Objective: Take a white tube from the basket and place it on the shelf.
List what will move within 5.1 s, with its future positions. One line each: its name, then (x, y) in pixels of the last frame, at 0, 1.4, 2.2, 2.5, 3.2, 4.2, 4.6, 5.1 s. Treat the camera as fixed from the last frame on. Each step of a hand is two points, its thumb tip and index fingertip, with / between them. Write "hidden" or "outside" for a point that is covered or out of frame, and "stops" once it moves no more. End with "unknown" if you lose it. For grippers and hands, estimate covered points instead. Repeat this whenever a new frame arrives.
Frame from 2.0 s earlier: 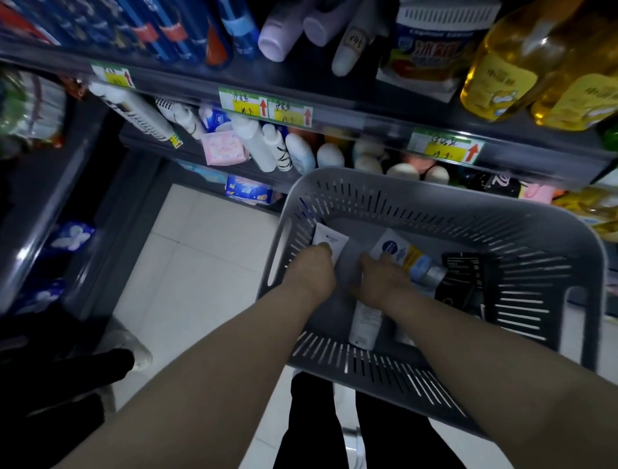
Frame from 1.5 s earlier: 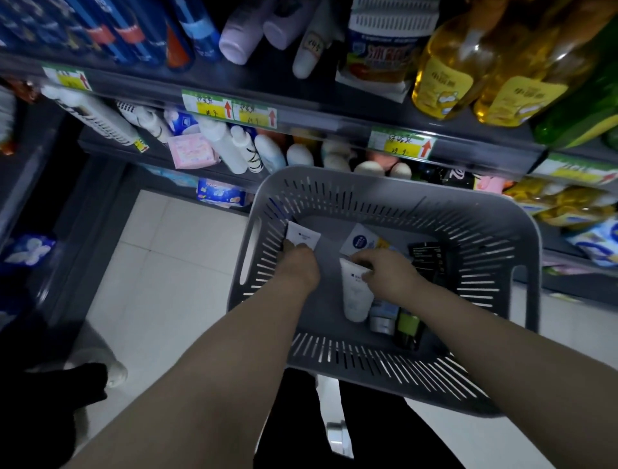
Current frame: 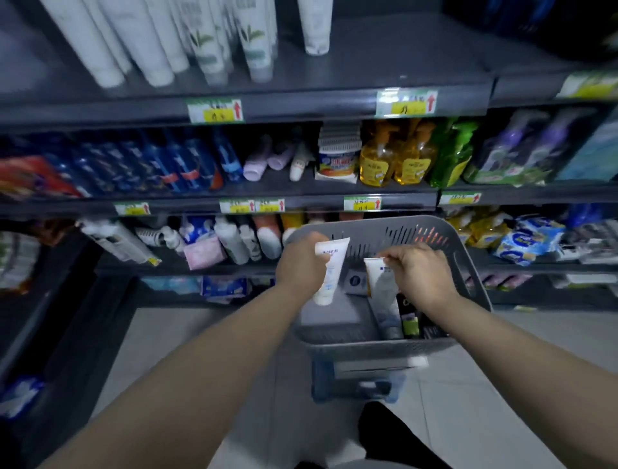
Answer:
white tube with small blue logo: (329, 271) (328, 9) outside stops
white tube with small blue logo: (381, 288) (410, 16) (316, 38) (316, 29) (323, 27) stops
Nivea tube with yellow band: (357, 282) (357, 282) (357, 282) (357, 282) (357, 282) (366, 282) (362, 288) (394, 266)
left hand: (324, 251)/(328, 245) outside outside outside (315, 241)/(310, 219) (349, 301)/(338, 296) (332, 308)/(330, 303) (351, 299)/(349, 296)
right hand: (389, 256)/(377, 253) outside outside outside (417, 236)/(416, 217) (387, 278)/(375, 267) (372, 280)/(368, 272) (394, 257)/(399, 248)

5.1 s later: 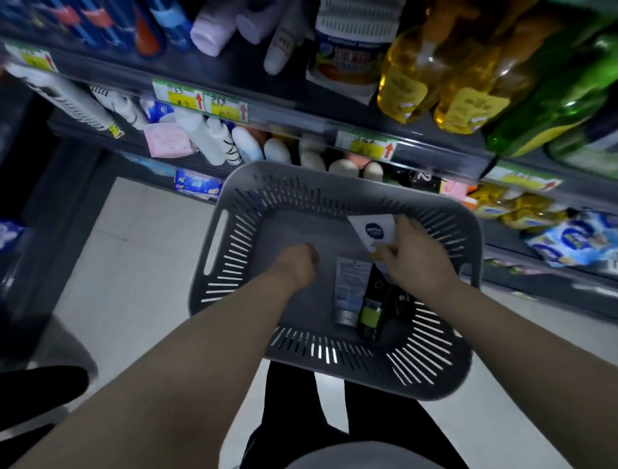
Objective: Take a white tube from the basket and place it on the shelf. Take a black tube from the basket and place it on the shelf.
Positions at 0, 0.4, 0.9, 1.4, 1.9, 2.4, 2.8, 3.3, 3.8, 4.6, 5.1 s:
Nivea tube with yellow band: (380, 242) (384, 254) (383, 252) (376, 261) (402, 319) hidden hidden hidden hidden outside outside
Nivea tube with yellow band: (351, 290) (352, 291) (332, 282) (314, 270) (277, 285) hidden hidden hidden hidden hidden hidden
left hand: (310, 267)/(312, 258) (347, 310)/(332, 267) (330, 271)/(316, 259) (310, 259)/(304, 251) (272, 228)/(287, 218) unknown
right hand: (378, 240)/(392, 226) (389, 251)/(397, 237) (390, 247)/(397, 230) (383, 258)/(387, 237) (427, 324)/(430, 281) unknown

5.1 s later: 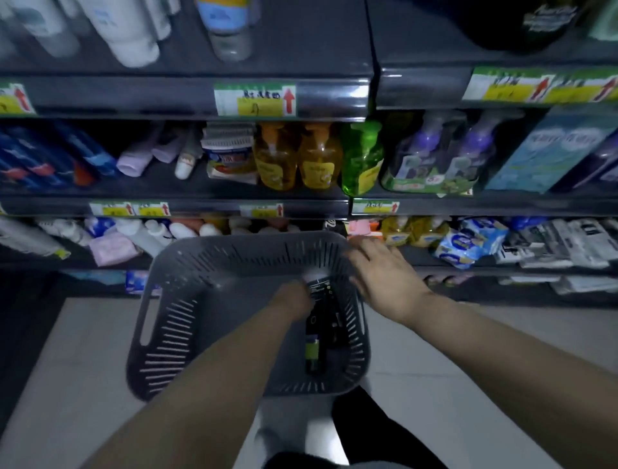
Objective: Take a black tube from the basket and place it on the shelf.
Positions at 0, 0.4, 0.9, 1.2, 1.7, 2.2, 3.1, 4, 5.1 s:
black tube with green and purple band: (314, 338) (317, 338) (304, 342) (300, 335) (241, 324) (233, 315) (189, 295) outside outside
black tube with green and red band: (328, 308) (328, 308) (328, 308) (328, 308) (326, 308) (298, 312) (289, 307) outside outside
left hand: (308, 295)/(303, 307) (325, 315)/(308, 317) (304, 320)/(277, 320) (306, 338)/(297, 335) (241, 316)/(233, 313) (229, 306)/(220, 307) (178, 252)/(187, 244) outside outside
right hand: (356, 279)/(347, 253) (346, 274)/(332, 255) (327, 273)/(310, 258) (314, 281)/(300, 265) (317, 310)/(319, 285) (298, 329)/(285, 293) (303, 284)/(285, 269) outside outside

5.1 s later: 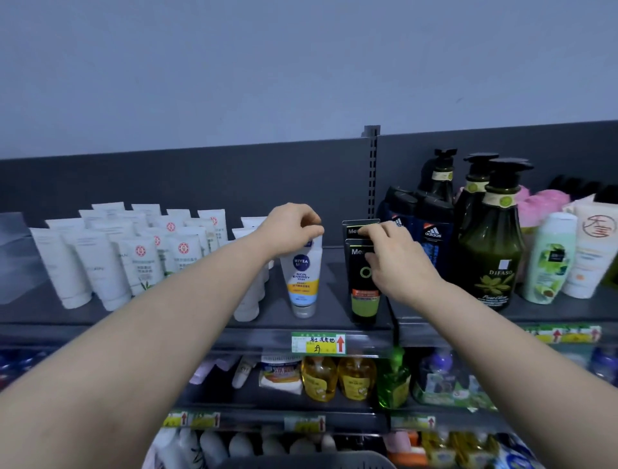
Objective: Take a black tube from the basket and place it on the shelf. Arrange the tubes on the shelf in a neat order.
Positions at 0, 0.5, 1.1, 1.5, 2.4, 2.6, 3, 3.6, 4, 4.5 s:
Nivea tube with yellow band: (305, 241) (305, 241) (306, 245) (310, 246) (292, 250) stops
black tube with green and red band: (363, 280) (360, 289) (361, 284) (365, 280) (375, 274) stops
left hand: (319, 228)/(317, 223) (301, 258)/(299, 260) (296, 231)/(307, 226) (301, 234)/(312, 240) (197, 210)/(210, 200) (200, 222)/(213, 213) (196, 284)/(214, 273) (161, 302)/(183, 291) (151, 294)/(176, 281) (153, 234)/(176, 226)
right hand: (369, 253)/(363, 229) (357, 275)/(338, 250) (361, 277)/(348, 240) (377, 296)/(356, 273) (251, 272)/(243, 254) (245, 306)/(238, 289) (238, 386)/(227, 361) (190, 427)/(191, 390) (206, 408)/(208, 377) (225, 305)/(224, 285)

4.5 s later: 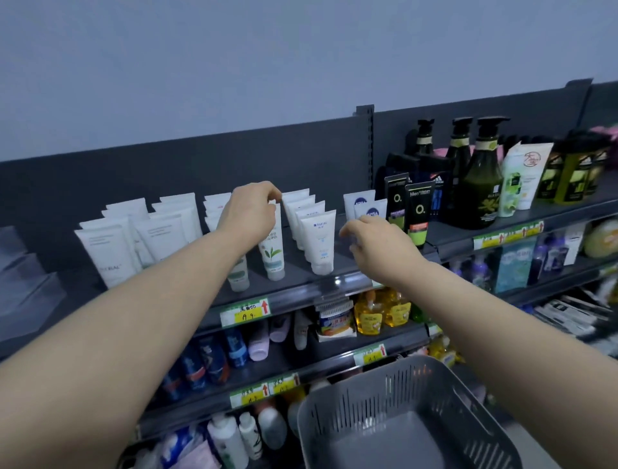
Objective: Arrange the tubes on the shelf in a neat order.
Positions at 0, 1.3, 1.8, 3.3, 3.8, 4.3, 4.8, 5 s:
left hand: (264, 202)/(277, 194) (306, 209)/(312, 207) (295, 196)/(304, 200) (259, 204)/(261, 200) (262, 208)/(263, 208) (258, 199)/(259, 196) (252, 184)/(255, 182) (254, 195)/(259, 193)
right hand: (357, 242)/(343, 230) (355, 199)/(346, 190) (353, 193)/(342, 183) (299, 188)/(283, 187) (318, 195)/(298, 188) (310, 190)/(297, 184) (309, 187)/(296, 182) (311, 188)/(301, 183)

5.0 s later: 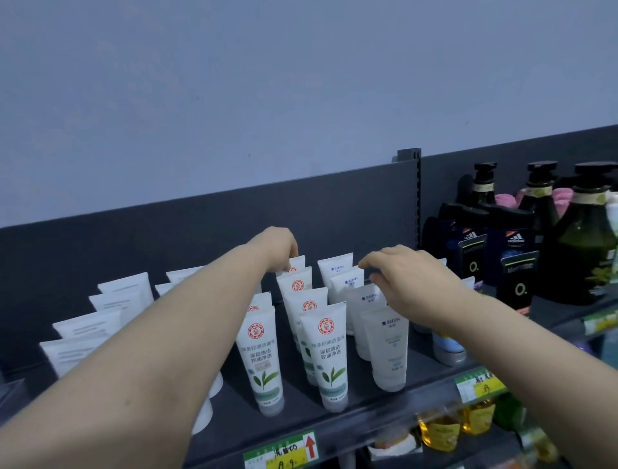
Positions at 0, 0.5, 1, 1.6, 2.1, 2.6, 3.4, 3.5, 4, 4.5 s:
white tube with red seal and green leaf: (261, 360) (261, 360) (263, 363) (267, 375) stops
left hand: (286, 265)/(291, 261) (241, 244)/(247, 231) (204, 260)/(222, 254) (246, 295)/(250, 292) (241, 311)/(217, 306) (230, 274)/(237, 270) (237, 271)/(242, 264) (240, 275)/(238, 274) (217, 256)/(226, 249) (91, 275)/(115, 268)
right hand: (373, 267)/(356, 258) (294, 265)/(275, 261) (258, 309)/(254, 313) (316, 279)/(285, 273) (312, 282)/(297, 276) (308, 282)/(296, 277) (287, 284)/(281, 279) (292, 282)/(284, 278) (273, 307)/(260, 297) (193, 328)/(166, 306)

